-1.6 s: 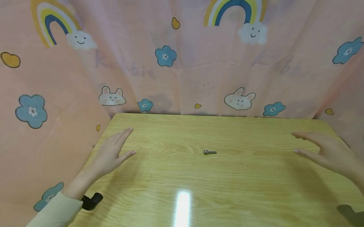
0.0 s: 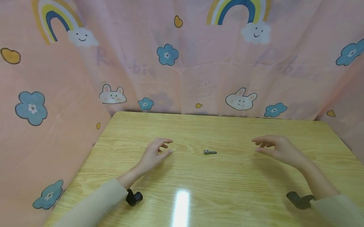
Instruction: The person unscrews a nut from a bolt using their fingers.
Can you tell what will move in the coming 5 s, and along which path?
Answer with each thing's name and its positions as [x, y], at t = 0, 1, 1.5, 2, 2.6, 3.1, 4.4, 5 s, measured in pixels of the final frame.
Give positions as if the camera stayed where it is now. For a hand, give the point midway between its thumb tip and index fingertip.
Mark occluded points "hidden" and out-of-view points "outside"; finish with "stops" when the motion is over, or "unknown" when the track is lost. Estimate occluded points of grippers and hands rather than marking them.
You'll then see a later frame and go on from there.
left hand: [178, 146] [193, 151] [201, 149] [208, 150] [212, 151] [212, 152] [212, 150] [214, 149]
right hand: [258, 144] [236, 148] [226, 149] [220, 150] [217, 151] [216, 152] [217, 150] [219, 149]

